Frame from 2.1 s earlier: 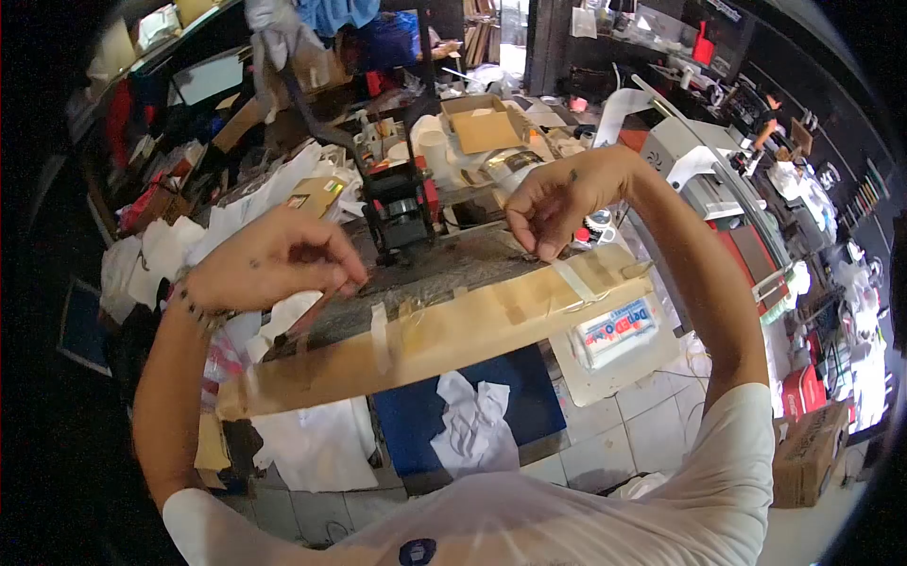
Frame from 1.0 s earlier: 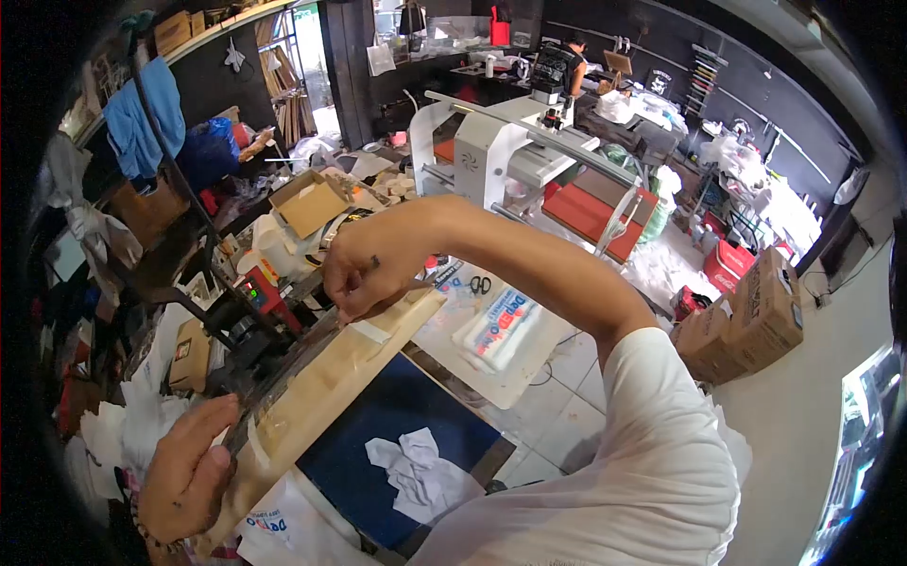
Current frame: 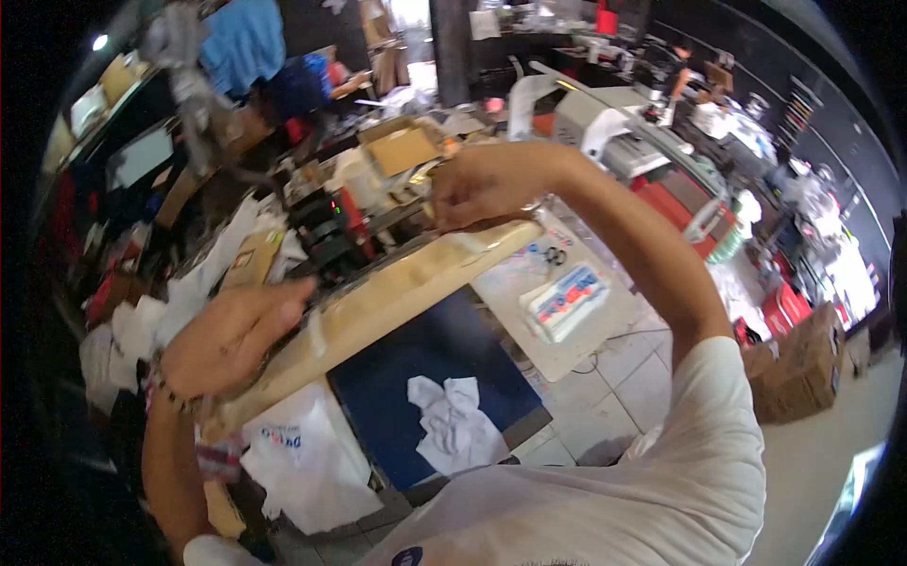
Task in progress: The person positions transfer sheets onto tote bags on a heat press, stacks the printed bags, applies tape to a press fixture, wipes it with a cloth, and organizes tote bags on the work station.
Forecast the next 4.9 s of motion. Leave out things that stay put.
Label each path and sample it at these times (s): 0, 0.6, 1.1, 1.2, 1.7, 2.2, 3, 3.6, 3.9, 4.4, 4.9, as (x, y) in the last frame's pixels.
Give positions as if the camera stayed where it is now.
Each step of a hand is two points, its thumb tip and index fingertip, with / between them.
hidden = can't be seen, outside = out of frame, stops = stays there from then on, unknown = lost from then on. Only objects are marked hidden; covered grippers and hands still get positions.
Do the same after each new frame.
crumpled white cloth: (455, 423) (455, 423) (455, 423) (455, 423) (464, 429) (377, 335) (395, 305) (453, 263) (466, 270) (361, 320) (299, 368)
strip of clear tape: (376, 262) (380, 231) (413, 227) (412, 224) hidden hidden hidden hidden hidden hidden hidden
left hand: (290, 304)/(301, 287) (327, 265)/(333, 261) (426, 478)/(432, 441) (448, 472)/(463, 420) (462, 426)/(453, 428) (335, 354)/(317, 359) (388, 313)/(378, 327) (431, 262)/(420, 264) (441, 276)/(427, 277) (361, 327)/(350, 339) (253, 382)/(252, 397)
right hand: (450, 225)/(450, 224) (441, 219)/(447, 215) (438, 224)/(444, 214) (430, 216)/(437, 202) (613, 205)/(601, 213) (464, 204)/(458, 180) (459, 178)/(461, 201) (449, 196)/(478, 221) (458, 190)/(467, 204) (453, 187)/(465, 192) (457, 176)/(473, 202)

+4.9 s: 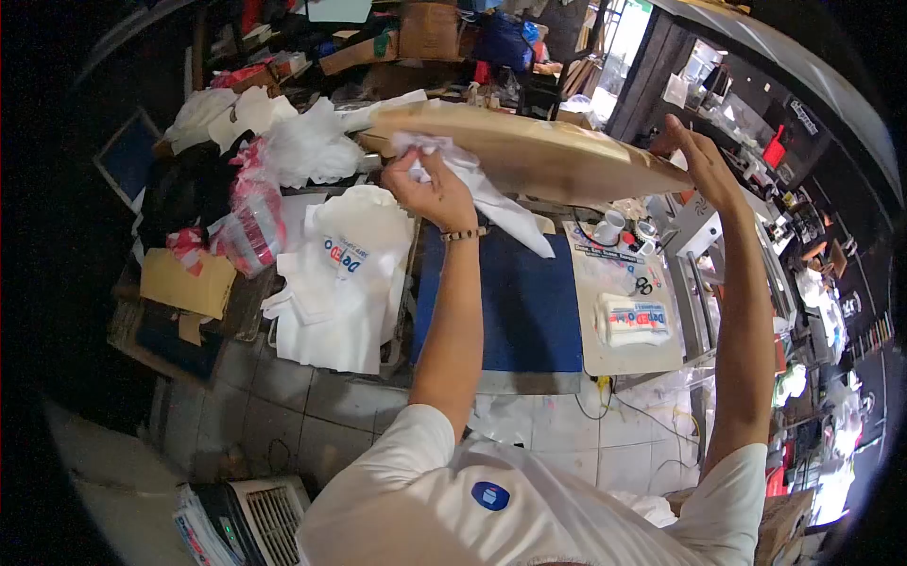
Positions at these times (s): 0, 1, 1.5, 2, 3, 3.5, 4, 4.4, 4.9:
crumpled white cloth: (461, 175) (476, 212) (608, 359) (589, 484) (574, 457) (521, 407) (539, 418) (582, 465) (585, 501)
left hand: (436, 144)/(422, 154) (441, 197)/(443, 180) (603, 369)/(615, 344) (574, 356)/(569, 353) (521, 341)/(520, 322) (558, 414)/(575, 389) (579, 422)/(586, 440) (641, 460)/(640, 468) (523, 297)/(495, 278)
right hand: (677, 114)/(662, 148) (768, 260)/(745, 242) (632, 332)/(608, 327) (633, 453)/(611, 458) (600, 431)/(591, 441) (581, 412)/(570, 408) (616, 454)/(607, 449) (628, 464)/(626, 468) (618, 475)/(616, 476)

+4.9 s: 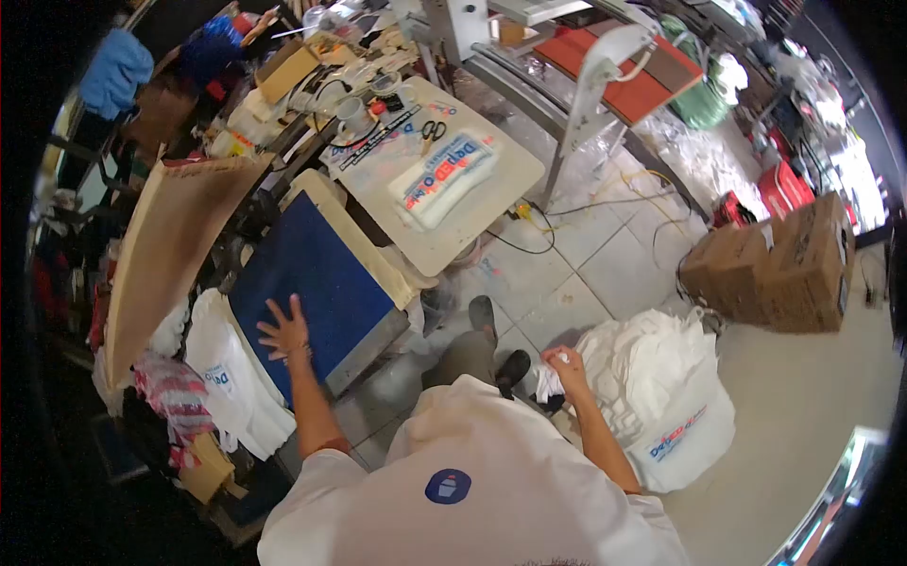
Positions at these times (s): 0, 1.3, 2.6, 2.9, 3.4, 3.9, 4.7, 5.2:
crumpled white cloth: (548, 382) (398, 134) stops
black power plug: hidden hidden hidden hidden (345, 57) (345, 67) (339, 75) hidden
black and silver packet: hidden hidden hidden hidden (315, 83) (315, 83) (315, 83) (319, 64)
left hand: (300, 290)/(274, 299) (377, 221)/(358, 201) (359, 299)/(346, 277) (256, 339)/(245, 351) (342, 168)/(333, 169) (347, 75)/(339, 71) (338, 77)/(335, 78) (310, 68)/(307, 68)
right hand: (547, 349)/(547, 351) (513, 271)/(508, 280) (401, 247)/(386, 279) (474, 263)/(474, 276) (580, 228)/(586, 240) (639, 249)/(640, 261) (630, 219)/(631, 233) (619, 216)/(620, 230)

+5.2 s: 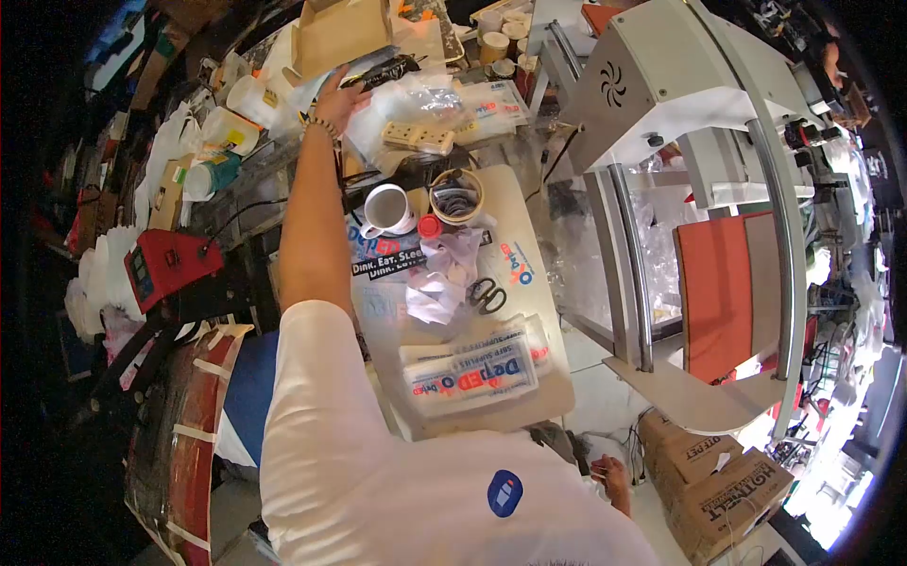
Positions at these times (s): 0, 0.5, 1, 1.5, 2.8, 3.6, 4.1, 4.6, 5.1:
white tote bag with printed logo: (203, 415) (203, 415) (203, 415) (203, 415) (194, 460) (265, 521) (264, 504) (313, 484) (337, 480)
black and silver packet: (371, 72) (318, 143) hidden hidden hidden hidden hidden hidden hidden
left hand: (354, 78)/(351, 68) (361, 307)/(364, 294) (435, 517)/(435, 507) (233, 474)/(220, 468) (201, 502)/(194, 498) (252, 527)/(248, 521) (254, 519)/(257, 520) (303, 507)/(299, 501) (318, 487)/(329, 479)
right hand: (605, 452)/(597, 458) (603, 439)/(600, 442) (569, 452)/(568, 455) (537, 458)/(539, 462) (185, 479)/(183, 470) (250, 523)/(250, 515) (253, 522)/(264, 515) (298, 493)/(305, 488) (329, 497)/(330, 489)

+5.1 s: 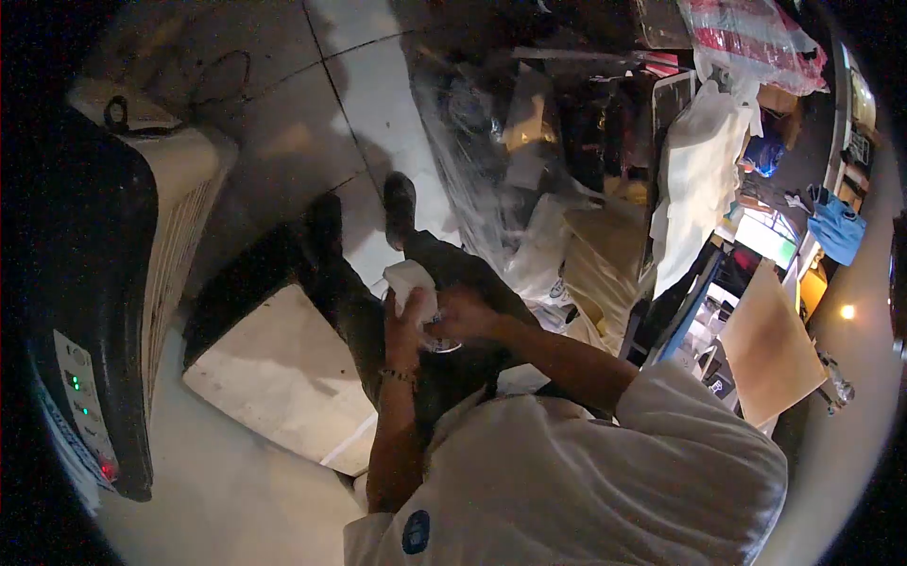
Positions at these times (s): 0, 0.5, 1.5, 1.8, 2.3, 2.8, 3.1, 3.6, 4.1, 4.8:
white tote bag with printed logo: (418, 297) (429, 294) (563, 87) (578, 65) outside (528, 78) (555, 150) (611, 308) (702, 381) hidden
left hand: (419, 288)/(401, 278) (435, 314)/(410, 279) (527, 66)/(472, 20) (545, 34)/outside outside (515, 56)/(527, 51) (544, 132)/(554, 120) (609, 297)/(621, 275) (705, 370)/(715, 336) unknown
right hand: (430, 330)/(429, 312) (439, 321)/(428, 274) (632, 256)/(606, 230) (635, 245)/(611, 221) (584, 274)/(572, 266) (522, 378)/(502, 370) (538, 400)/(522, 388) (483, 431)/(470, 424) (500, 392)/(489, 385) (522, 331)/(510, 319)

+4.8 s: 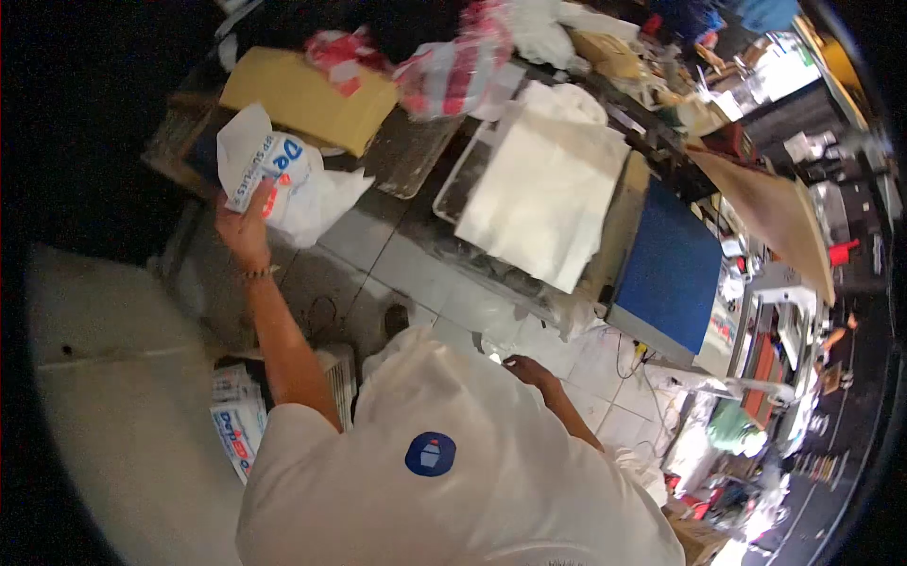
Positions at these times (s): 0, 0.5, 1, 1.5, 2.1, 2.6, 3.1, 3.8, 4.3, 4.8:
white tote bag with printed logo: (283, 177) (353, 245) (434, 249) hidden hidden hidden hidden hidden hidden hidden
left hand: (268, 179)/(250, 172) (336, 249)/(337, 253) (417, 263)/(421, 262) (495, 232)/(500, 233) (450, 304)/(452, 305) (411, 270)/(406, 279) (525, 326)/(514, 320) unknown
right hand: (504, 364)/(503, 361) (468, 322)/(473, 309) (474, 322)/(475, 294) (484, 326)/(490, 308) (472, 328)/(475, 314) (512, 339)/(518, 334) (672, 313)/(686, 308) (707, 327)/(710, 331) (715, 313)/(717, 317) (709, 305)/(718, 312)

